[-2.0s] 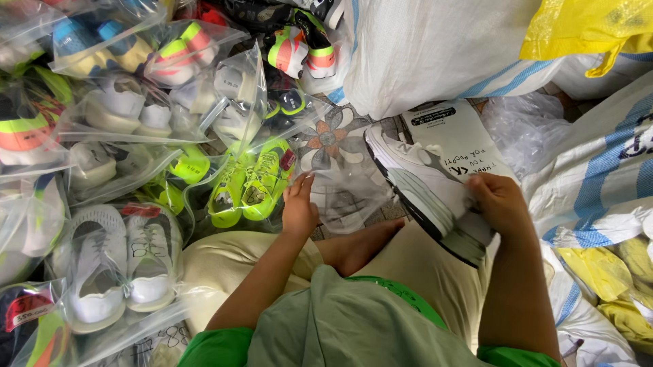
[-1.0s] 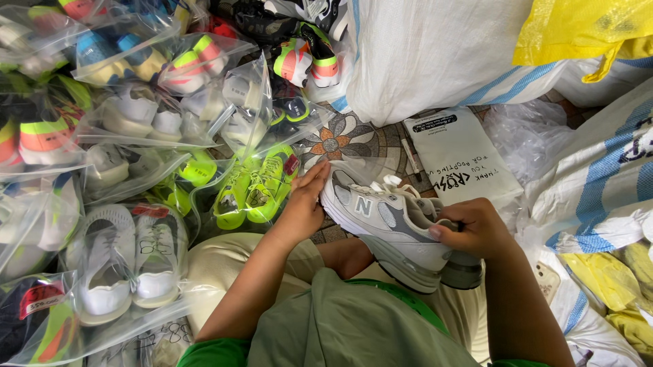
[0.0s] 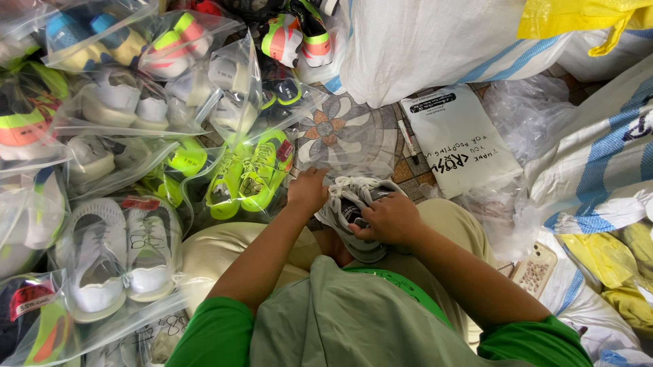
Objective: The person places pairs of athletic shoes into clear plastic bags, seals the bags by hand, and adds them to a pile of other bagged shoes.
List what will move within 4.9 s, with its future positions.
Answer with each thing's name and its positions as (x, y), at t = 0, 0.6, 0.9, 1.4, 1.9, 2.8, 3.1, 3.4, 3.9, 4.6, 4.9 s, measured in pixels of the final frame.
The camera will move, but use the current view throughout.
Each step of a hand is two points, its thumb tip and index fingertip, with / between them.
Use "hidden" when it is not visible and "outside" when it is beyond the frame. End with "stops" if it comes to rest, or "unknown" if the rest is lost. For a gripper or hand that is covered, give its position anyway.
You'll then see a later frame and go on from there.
pair of grey and white sneakers: (362, 209) (367, 180) (366, 176) (331, 163) (354, 162) (362, 217) (363, 231) (363, 231) (342, 229) (342, 202) (337, 206)
clear plastic zip bag: (347, 163) (343, 141) (340, 143) (320, 150) (338, 146) (320, 195) (320, 191) (318, 194) (318, 189) (336, 179) (332, 192)
left hand: (331, 190)/(330, 171) (348, 175)/(336, 168) (336, 175)/(347, 156) (382, 172)/(376, 176) (348, 206)/(348, 202) (354, 198)/(353, 201) (353, 194)/(349, 198) (354, 190)/(349, 197) (368, 185)/(365, 194) (354, 210)/(354, 203) (332, 241)/(316, 233)
right hand: (353, 230)/(372, 224) (370, 205)/(390, 201) (372, 215)/(394, 211) (355, 219)/(371, 209) (376, 197)/(395, 194) (337, 255)/(343, 227) (417, 275)/(523, 249) (376, 226)/(385, 220) (371, 243)/(342, 218) (350, 261)/(343, 230) (347, 254)/(350, 229)

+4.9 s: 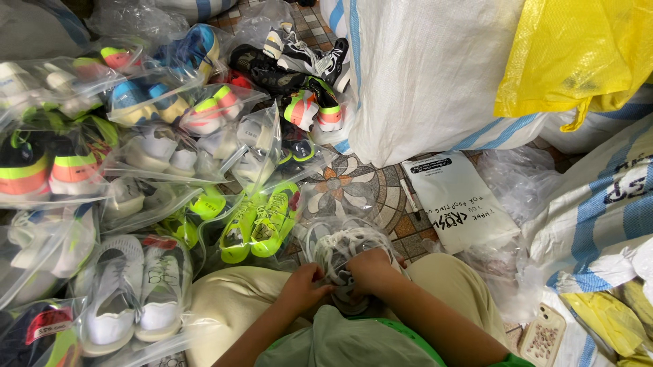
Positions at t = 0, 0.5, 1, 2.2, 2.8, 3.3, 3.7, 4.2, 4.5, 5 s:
pair of grey and white sneakers: (345, 257) (330, 215) (340, 213) (358, 198) (377, 196) (382, 192) (375, 190) (384, 195) (373, 196) (337, 208)
clear plastic zip bag: (340, 243) (329, 207) (338, 197) (358, 189) (378, 186) (383, 183) (376, 181) (386, 197) (374, 199) (342, 211)
left hand: (338, 292)/(323, 283) (346, 270)/(347, 270) (329, 275)/(306, 252) (369, 277)/(366, 275) (352, 246)/(352, 240) (376, 254)/(370, 245) (369, 233)/(358, 240) (382, 292)/(370, 295) (374, 305)/(367, 309) (367, 254)/(361, 243)
right hand: (353, 306)/(357, 281) (346, 277)/(355, 268) (340, 276)/(351, 251) (380, 233)/(385, 220) (404, 212)/(407, 206) (420, 213)/(417, 208) (430, 225)/(427, 219) (428, 226)/(423, 224) (366, 247)/(400, 232) (345, 268)/(357, 259)

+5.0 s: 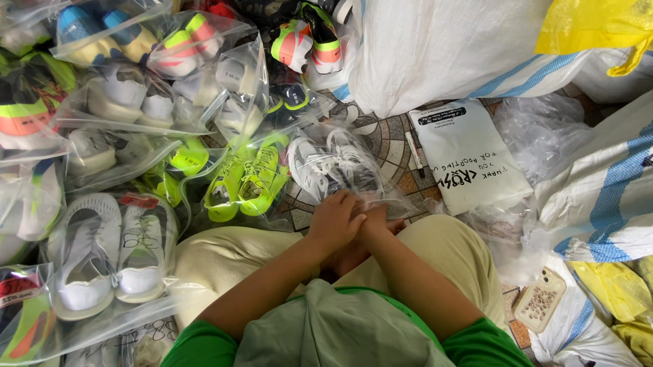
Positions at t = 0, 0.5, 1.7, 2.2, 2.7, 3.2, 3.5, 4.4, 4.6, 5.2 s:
pair of grey and white sneakers: (335, 168) (336, 165) (344, 158) stops
left hand: (366, 220)/(360, 207) (379, 213)/(371, 205) (328, 237)/(333, 216) (321, 246)/(315, 230) (318, 215)/(310, 221) (313, 214)/(308, 216) (305, 212)/(299, 205) (293, 195)/(282, 195) (332, 214)/(310, 185) (332, 218)/(334, 221)
right hand: (342, 231)/(355, 223) (344, 233)/(354, 219) (341, 244)/(340, 235) (342, 261)/(336, 257) (378, 210)/(393, 207) (391, 219)/(392, 220) (388, 225)/(391, 218) (357, 217)/(359, 208) (364, 211)/(362, 211) (369, 230)/(364, 228)

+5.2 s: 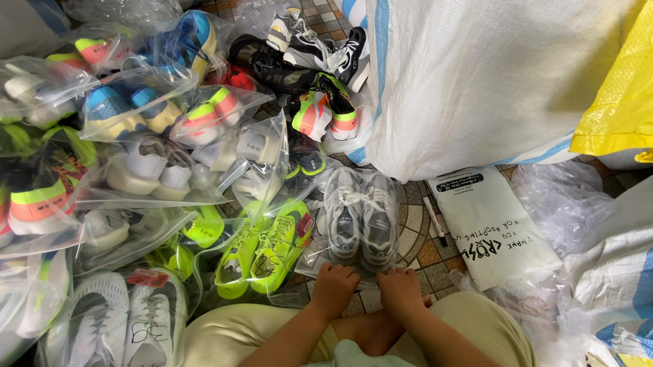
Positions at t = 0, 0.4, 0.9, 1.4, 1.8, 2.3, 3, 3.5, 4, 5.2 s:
left hand: (351, 283)/(354, 287) (348, 285)/(352, 287) (352, 283)/(353, 290) (355, 285)/(354, 289) (354, 284)/(352, 288) (352, 283)/(352, 286) (352, 280)/(351, 284) (348, 280)/(348, 285) (351, 285)/(349, 287) (317, 275)/(323, 259)
right hand: (390, 293)/(384, 291) (387, 294)/(382, 293) (366, 291)/(370, 292) (369, 290)/(369, 291) (368, 290)/(371, 291) (379, 291)/(374, 290) (367, 285)/(370, 286) (363, 287)/(367, 284) (362, 287)/(364, 289) (382, 279)/(386, 284)

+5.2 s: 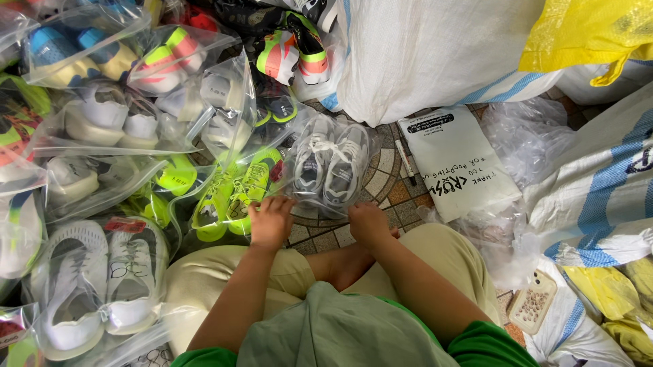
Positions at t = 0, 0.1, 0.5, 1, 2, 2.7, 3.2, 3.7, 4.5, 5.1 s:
left hand: (290, 218)/(295, 203) (302, 219)/(309, 198) (323, 222)/(331, 210) (332, 232)/(330, 233) (322, 223)/(317, 226) (301, 223)/(297, 229) (283, 223)/(279, 225) (270, 223)/(267, 224) (324, 228)/(322, 226) (336, 227)/(331, 230)
right hand: (351, 218)/(355, 223) (350, 219)/(354, 222) (348, 232)/(350, 230) (349, 240)/(351, 234) (338, 234)/(342, 230) (342, 225)/(343, 225) (342, 223)/(346, 223) (345, 226)/(346, 226) (362, 232)/(363, 233) (353, 234)/(355, 233)

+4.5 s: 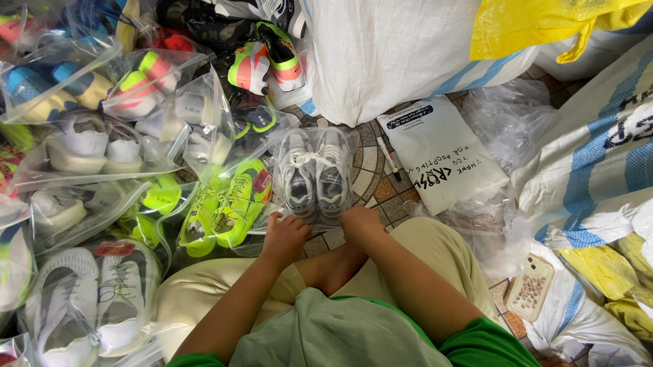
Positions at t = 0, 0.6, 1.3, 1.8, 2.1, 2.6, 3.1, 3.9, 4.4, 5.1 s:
pair of grey and white sneakers: (314, 173) (314, 173) (314, 173) (314, 173) (310, 184) (307, 191) (48, 111) outside stops
clear plastic zip bag: (312, 181) (313, 184) (311, 183) (315, 189) (313, 197) (309, 200) (57, 124) outside stops
left hand: (311, 234)/(308, 233) (322, 233)/(318, 236) (262, 232)/(260, 233) (274, 258)/(270, 256) (287, 186)/(285, 202) (296, 223)/(268, 216) outside/(33, 139) (16, 146)/outside (54, 142)/(3, 101) (322, 251)/(325, 231)
right hand: (349, 235)/(351, 235) (340, 237)/(343, 237) (361, 227)/(360, 231) (375, 237)/(373, 239) (342, 184)/(361, 191) (345, 220)/(340, 208) (122, 140)/(110, 114) outside/(14, 77) outside (278, 123)/(280, 114)

